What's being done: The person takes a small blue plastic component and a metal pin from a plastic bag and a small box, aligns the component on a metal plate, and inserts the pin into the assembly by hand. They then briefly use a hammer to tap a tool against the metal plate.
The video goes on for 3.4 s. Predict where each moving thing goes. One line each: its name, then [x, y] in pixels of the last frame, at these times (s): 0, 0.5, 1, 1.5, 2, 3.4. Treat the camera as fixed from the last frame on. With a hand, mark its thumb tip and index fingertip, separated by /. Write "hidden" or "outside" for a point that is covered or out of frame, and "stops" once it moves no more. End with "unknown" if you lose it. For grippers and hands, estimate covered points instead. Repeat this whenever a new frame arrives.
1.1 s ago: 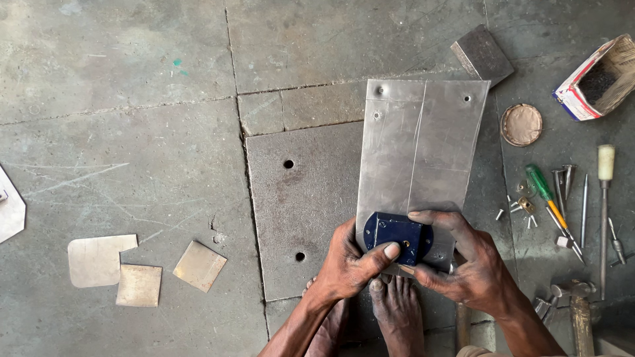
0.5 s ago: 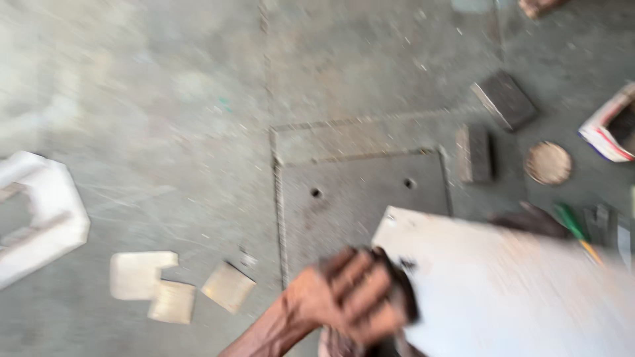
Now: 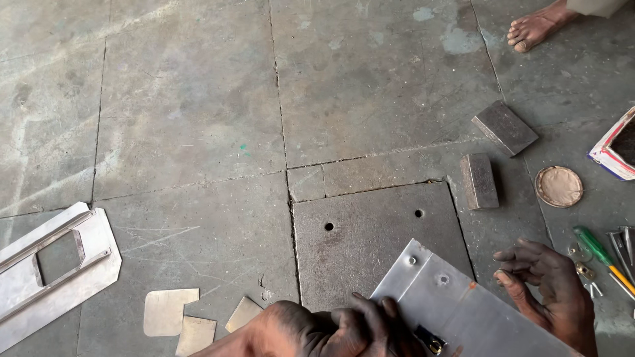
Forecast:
rectangular metal plate: [466, 315] [426, 249] [302, 201] [328, 208] [357, 216] [380, 208]
small dark blue component: hidden hidden [330, 261] [344, 260] [368, 262] [389, 254]
small metal pin: hidden hidden hidden [562, 196] hidden [414, 250]
left hand: [365, 320]/[375, 316] [354, 301]/[348, 283] [333, 267]/[321, 257] [348, 266]/[336, 253] [371, 270]/[366, 269] [390, 259]/[389, 259]
right hand: [505, 279]/[526, 241] [597, 226]/[600, 221] [581, 190]/[587, 194] [573, 192]/[581, 192] [585, 194]/[588, 196] [427, 268]/[435, 256]

